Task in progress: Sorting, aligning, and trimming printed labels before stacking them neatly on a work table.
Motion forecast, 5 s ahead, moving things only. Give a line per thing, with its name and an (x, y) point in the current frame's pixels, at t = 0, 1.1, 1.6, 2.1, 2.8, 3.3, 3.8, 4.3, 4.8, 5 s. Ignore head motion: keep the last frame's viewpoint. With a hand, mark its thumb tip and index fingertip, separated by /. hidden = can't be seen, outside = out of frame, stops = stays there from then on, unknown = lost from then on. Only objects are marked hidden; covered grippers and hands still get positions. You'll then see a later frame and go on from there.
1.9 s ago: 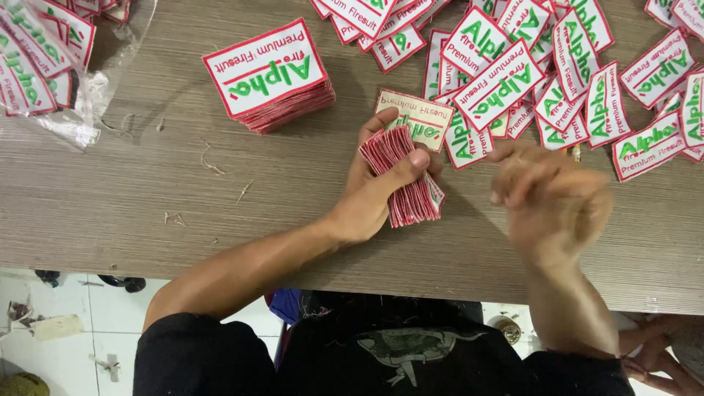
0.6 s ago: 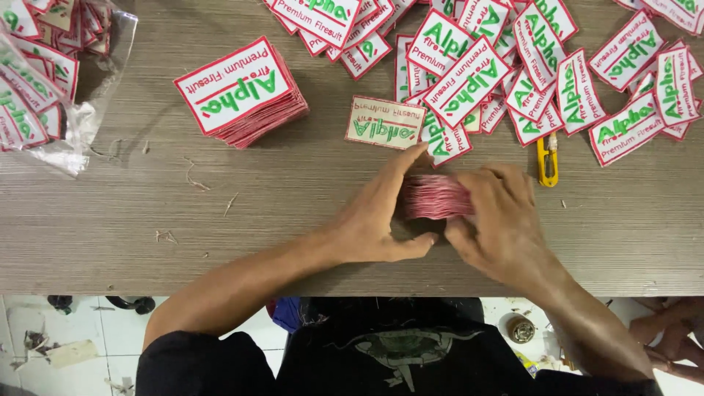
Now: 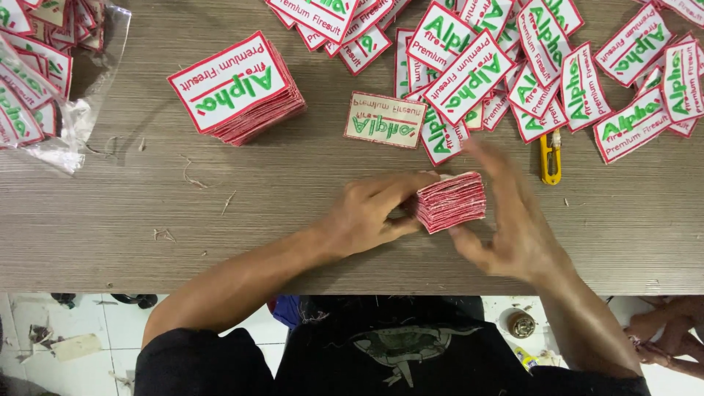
thick bundle of red-edged labels: (451, 202) (444, 204) (440, 208) (446, 199) (446, 196) (441, 194) (440, 193) (443, 202) (432, 214) (432, 216)
Alpha label with beige backing: (384, 120) (384, 120) (384, 120) (384, 120) (384, 120) (384, 120) (384, 120) (384, 120) (370, 123) (370, 122)
left hand: (431, 215)/(434, 181) (429, 223)/(435, 185) (409, 214)/(437, 185) (424, 205)/(453, 156) (426, 168)/(426, 172) (412, 172)/(420, 160) (409, 188)/(417, 176) (408, 214)/(427, 139) (381, 190)/(403, 137) (373, 186)/(395, 138)
right hand: (450, 224)/(470, 145) (461, 223)/(456, 175) (449, 217)/(447, 188) (457, 204)/(453, 158) (445, 215)/(450, 167) (450, 213)/(448, 164) (449, 214)/(449, 173) (446, 220)/(445, 155) (440, 237)/(433, 183) (441, 240)/(426, 192)

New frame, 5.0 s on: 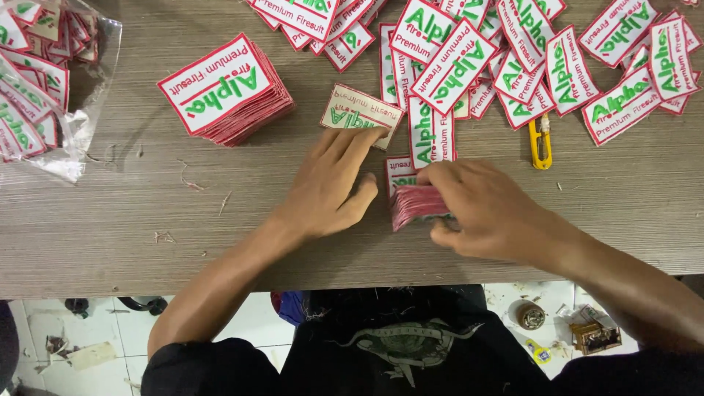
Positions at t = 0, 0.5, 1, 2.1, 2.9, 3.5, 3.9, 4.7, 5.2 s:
thick bundle of red-edged labels: (427, 205) (453, 175) (443, 222) (456, 206) (455, 201) (328, 166) (188, 50) (207, 77) (212, 79)
left hand: (366, 178)/(385, 129) (399, 188)/(391, 149) (415, 202)/(427, 192) (420, 256)/(405, 163) (411, 230)/(400, 164) (290, 190)/(256, 136) (41, 120)/(60, 34) (83, 76)/(152, 35) (99, 88)/(158, 51)
right hand: (437, 228)/(420, 182) (460, 207)/(463, 155) (452, 244)/(431, 161) (449, 222)/(464, 184) (475, 214)/(463, 179) (366, 160)/(364, 118) (222, 31)/(234, 13) (231, 58)/(227, 60) (234, 51)/(229, 73)

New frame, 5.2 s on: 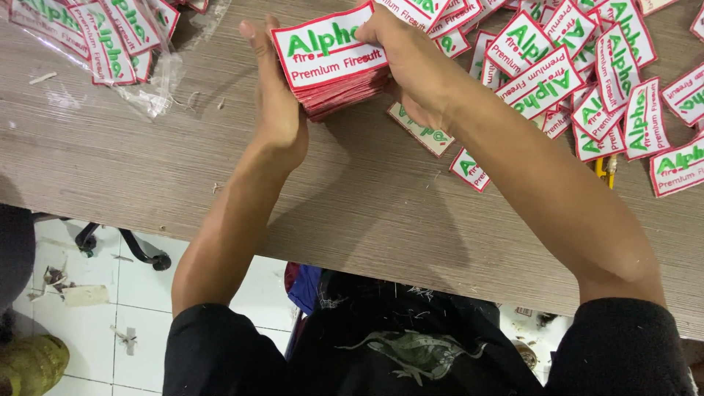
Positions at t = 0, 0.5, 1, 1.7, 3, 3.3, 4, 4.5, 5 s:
Alpha label with beige backing: (421, 128) (421, 128) (421, 128) (429, 128) (446, 148) (430, 143) (424, 138) (424, 145) (426, 137)
white Alpha label: (474, 166) (474, 166) (474, 166) (474, 166) (474, 166) (471, 169) (461, 200) (450, 210) (452, 214)
left hand: (242, 36)/(273, 17) (246, 35)/(254, 2) (228, 49)/outside (379, 163)/(375, 135) (464, 146)/(477, 118) (441, 117)/(464, 112) (398, 101)/(449, 109) (436, 116)/(450, 110) (439, 111)/(456, 116)
right hand: (362, 31)/(352, 49) outside/(328, 42) outside/(324, 25) (444, 131)/(455, 116) (493, 152)/(503, 139) (492, 156)/(489, 124) (499, 153)/(512, 135) (463, 204)/(477, 192) (468, 196)/(487, 177)

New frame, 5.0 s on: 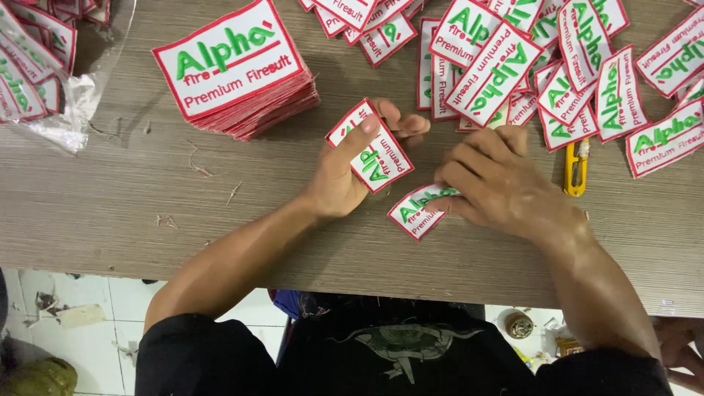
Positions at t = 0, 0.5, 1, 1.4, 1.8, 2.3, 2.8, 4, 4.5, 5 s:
Alpha label with beige backing: (370, 146) (381, 155) hidden hidden hidden hidden hidden hidden hidden hidden
white Alpha label: (424, 210) (422, 147) (395, 165) hidden hidden hidden hidden hidden hidden hidden
white Alpha label: (493, 73) (493, 73) (493, 73) (489, 79) (475, 140) (416, 168) (391, 141) hidden hidden hidden
white Alpha label: (464, 32) (464, 32) (464, 32) (464, 32) (477, 56) (462, 55) (448, 118) (409, 162) hidden hidden
small bunch of Alpha labels: hidden hidden hidden (386, 169) (374, 153) (387, 154) (377, 145) (378, 162) (384, 163) (403, 191)
white Alpha label: hidden hidden hidden hidden hidden hidden (469, 65) (493, 94) (433, 168) (409, 191)
left hand: (375, 120)/(397, 121) (325, 140)/(416, 120) (417, 141)/(437, 122) (419, 165)/(407, 157) (394, 132)/(394, 123) (431, 181)/(417, 140) (376, 112)/(391, 89) (411, 158)/(408, 137) (409, 155)/(411, 137) (431, 214)/(444, 171)
right hand: (426, 203)/(445, 180) (454, 142)/(452, 151) (419, 159)/(443, 177) (468, 106)/(494, 50) (446, 125)/(488, 101) (455, 134)/(448, 136) (448, 122)/(466, 121) (521, 95)/(539, 86) (473, 140)/(473, 130) (391, 224)/(420, 172)

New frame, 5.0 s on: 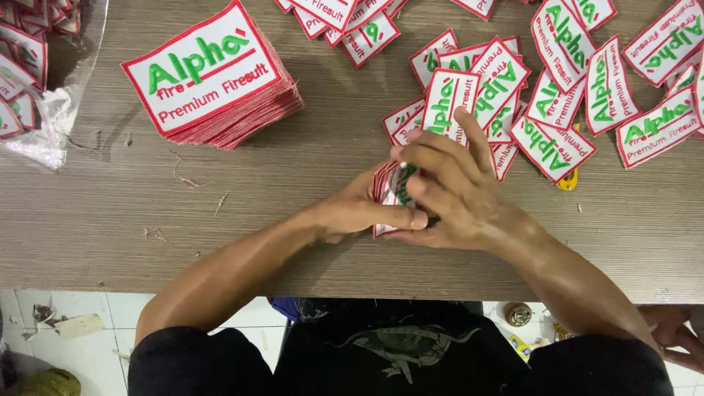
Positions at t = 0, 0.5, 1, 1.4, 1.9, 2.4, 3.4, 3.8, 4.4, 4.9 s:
small bunch of Alpha labels: (394, 198) (373, 170) (383, 177) (360, 159) (370, 164) (390, 193) (371, 162) (370, 164) (368, 160) (375, 166)
white Alpha label: (449, 108) (449, 119) (421, 193) (388, 163) hidden hidden hidden hidden hidden hidden
white Alpha label: hidden hidden (422, 132) (435, 155) (464, 144) (394, 197) hidden hidden hidden hidden
white Alpha label: (495, 82) (495, 82) (495, 82) (495, 82) (495, 82) (495, 82) (493, 91) (517, 95) (478, 126) (453, 182)
left hand: (423, 220)/(435, 174) (402, 190)/(399, 155) (421, 196)/(408, 162) (412, 157)/(396, 131) (352, 131)/(391, 131) (417, 212)/(427, 169) (400, 172)/(404, 132) (394, 166)/(404, 136) (391, 153)/(401, 133) (382, 148)/(409, 147)
right hand: (383, 232)/(408, 183) (443, 119)/(480, 66) (442, 153)/(428, 145) (444, 149)/(471, 148) (502, 136)/(494, 157) (380, 246)/(405, 180) (463, 110)/(512, 74) (506, 91)/(557, 57) (530, 92)/(571, 86) (495, 136)/(521, 124)

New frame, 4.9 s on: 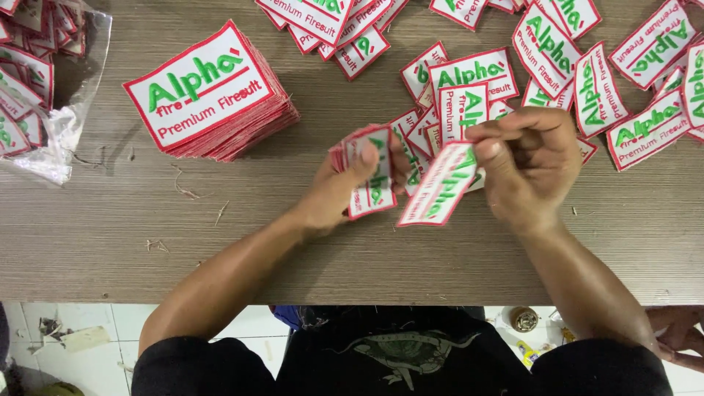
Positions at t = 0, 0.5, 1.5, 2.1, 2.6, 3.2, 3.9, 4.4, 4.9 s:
small bunch of Alpha labels: (366, 171) (367, 175) (370, 170) (369, 170) (363, 167) (367, 170) (370, 166) (397, 214) (385, 216)
white Alpha label: (440, 185) (374, 180) hidden hidden hidden hidden hidden hidden hidden
white Alpha label: (463, 117) (463, 126) (442, 153) (375, 174) hidden hidden hidden hidden hidden
white Alpha label: hidden hidden hidden (438, 150) (417, 168) (433, 139) (388, 161) hidden hidden
left hand: (372, 153)/(400, 151) (389, 173)/(400, 148) (399, 182)/(393, 144) (392, 168)/(393, 139) (341, 145)/(390, 139) (393, 182)/(399, 134) (404, 184)/(405, 141) (398, 202)/(407, 195) (421, 240)/(427, 197)
right hand: (483, 139)/(508, 126) (478, 110)/(497, 101) (458, 154)/(448, 134) (474, 150)/(473, 134) (440, 164)/(432, 157) (447, 168)/(441, 154) (409, 199)/(414, 196) (379, 245)/(393, 199) (381, 222)/(375, 226)

